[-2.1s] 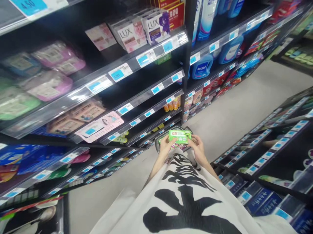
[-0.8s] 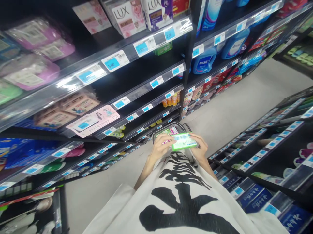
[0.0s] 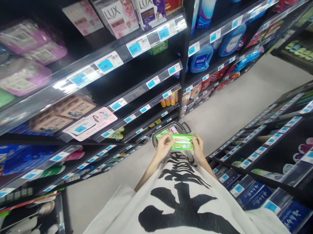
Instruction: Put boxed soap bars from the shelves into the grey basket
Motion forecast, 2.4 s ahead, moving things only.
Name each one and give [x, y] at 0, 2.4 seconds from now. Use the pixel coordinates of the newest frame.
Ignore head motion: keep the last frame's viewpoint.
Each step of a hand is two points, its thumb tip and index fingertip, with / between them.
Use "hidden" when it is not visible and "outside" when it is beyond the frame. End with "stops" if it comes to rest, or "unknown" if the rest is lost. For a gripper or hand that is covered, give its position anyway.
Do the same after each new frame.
left hand: [175, 139]/[173, 141] [184, 134]/[180, 131]
right hand: [191, 137]/[192, 142] [191, 133]/[189, 134]

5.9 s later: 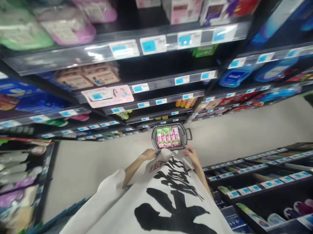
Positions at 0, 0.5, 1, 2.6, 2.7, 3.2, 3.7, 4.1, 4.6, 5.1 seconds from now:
green wrapped soap bar: hidden hidden hidden hidden [168, 152] [175, 148] [188, 142] [187, 140] [187, 143] [186, 146]

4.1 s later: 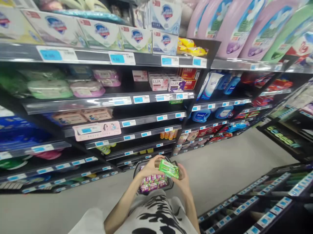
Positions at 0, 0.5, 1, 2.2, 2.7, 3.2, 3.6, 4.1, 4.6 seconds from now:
green wrapped soap bar: [169, 169] [167, 170] [165, 172] [163, 170] [169, 176] [177, 181] [179, 180] [180, 180] [170, 175]
left hand: [164, 176]/[165, 159] [159, 182]/[160, 160] [153, 185]/[156, 161] [157, 160]/[156, 159] [162, 169]/[162, 160] [168, 196]/[174, 171] [170, 192]/[175, 170] [168, 188]/[176, 168] [170, 195]/[174, 166]
right hand: [171, 177]/[177, 164] [170, 182]/[180, 165] [168, 185]/[180, 165] [169, 171]/[168, 168] [163, 190]/[162, 175] [167, 193]/[172, 166] [169, 192]/[175, 168] [169, 191]/[175, 166] [161, 183]/[167, 168]

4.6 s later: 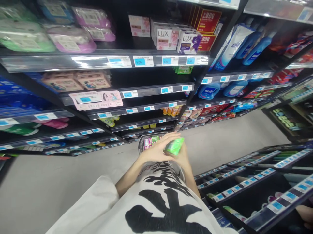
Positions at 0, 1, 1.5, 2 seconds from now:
green wrapped soap bar: [175, 146] [168, 143] [170, 91] [181, 74]
left hand: [175, 161]/[181, 138] [165, 144]/[165, 137] [170, 93]/[165, 88] [181, 78]/[181, 71]
right hand: [166, 151]/[171, 140] [168, 147]/[174, 138] [183, 152]/[184, 147] [183, 157]/[179, 156]

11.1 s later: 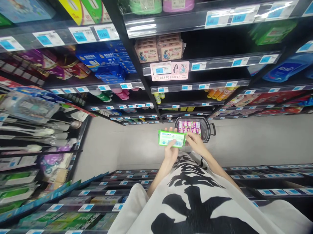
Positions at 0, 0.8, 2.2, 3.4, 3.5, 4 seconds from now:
green wrapped soap bar: [172, 138] [170, 141] [196, 136] [229, 93] [239, 77] [273, 41]
left hand: [176, 138]/[172, 129] [173, 141]/[168, 130] [178, 144]/[179, 133] [233, 91]/[220, 87] [243, 76]/[230, 72] [272, 41]/[269, 34]
right hand: [185, 136]/[186, 141] [181, 142]/[183, 146] [202, 133]/[197, 134] [253, 125]/[242, 124] [260, 127]/[247, 126] [271, 133]/[257, 132]

